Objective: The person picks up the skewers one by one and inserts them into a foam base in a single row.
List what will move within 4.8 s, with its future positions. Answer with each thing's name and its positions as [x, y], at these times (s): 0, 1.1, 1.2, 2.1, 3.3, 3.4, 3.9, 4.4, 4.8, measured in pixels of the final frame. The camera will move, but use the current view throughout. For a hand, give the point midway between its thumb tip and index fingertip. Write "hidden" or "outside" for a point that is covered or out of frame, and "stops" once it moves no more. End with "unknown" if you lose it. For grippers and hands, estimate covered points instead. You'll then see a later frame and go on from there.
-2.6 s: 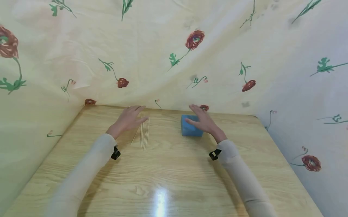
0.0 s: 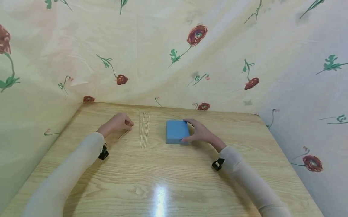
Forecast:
blue foam block: [177, 131] [173, 131] [172, 131] [172, 131] stops
wooden skewer: [131, 129] [131, 128] [132, 128] [132, 126] [139, 117] [142, 117] [159, 110] [169, 104] [173, 103]
left hand: [138, 127] [137, 128] [137, 129] [137, 127] [146, 114] [148, 113] [166, 110] [174, 108] [177, 108]

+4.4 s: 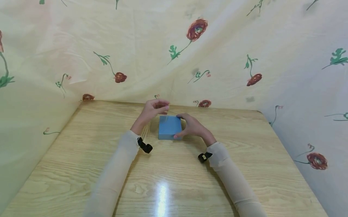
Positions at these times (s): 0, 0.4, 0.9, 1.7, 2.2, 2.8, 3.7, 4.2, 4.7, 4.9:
wooden skewer: [169, 102] [173, 101] [176, 102] [177, 102] stops
left hand: [174, 106] [177, 106] [181, 107] [182, 108] [182, 110] [183, 112] stops

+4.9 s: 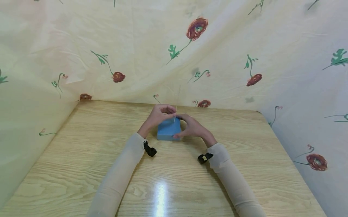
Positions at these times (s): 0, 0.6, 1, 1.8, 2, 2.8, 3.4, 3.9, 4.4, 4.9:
left hand: [182, 113] [182, 113] [182, 113] [181, 113] [181, 113] [183, 114] [182, 115] [177, 110] [173, 103] [162, 114]

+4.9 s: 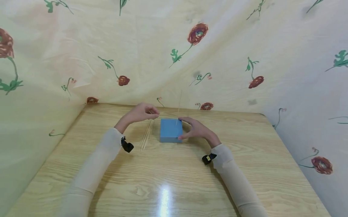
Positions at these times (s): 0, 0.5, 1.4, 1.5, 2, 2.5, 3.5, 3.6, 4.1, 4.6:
wooden skewer: [147, 132] [147, 132] [147, 132] [147, 132] [147, 131] [147, 130] [135, 128] stops
left hand: [164, 115] [154, 121] [151, 127] [151, 128] [152, 127] [152, 127] [141, 127] stops

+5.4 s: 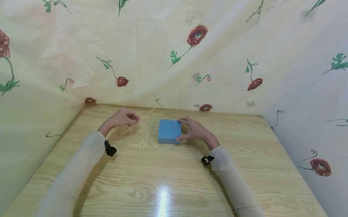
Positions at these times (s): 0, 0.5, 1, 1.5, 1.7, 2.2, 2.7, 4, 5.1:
wooden skewer: [139, 121] [140, 120] [146, 117] [158, 112] [162, 110] [168, 108] [171, 106] [174, 106] [175, 108]
left hand: [144, 121] [147, 118] [153, 115] [163, 112] [167, 111] [174, 110] [177, 109] [179, 110] [180, 111]

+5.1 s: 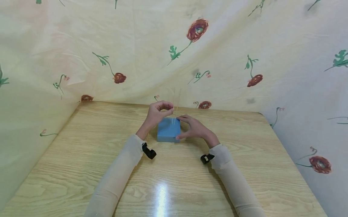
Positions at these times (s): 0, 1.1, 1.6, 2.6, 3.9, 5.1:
left hand: [179, 108] [180, 109] [181, 108] [180, 110] [176, 107] [155, 121]

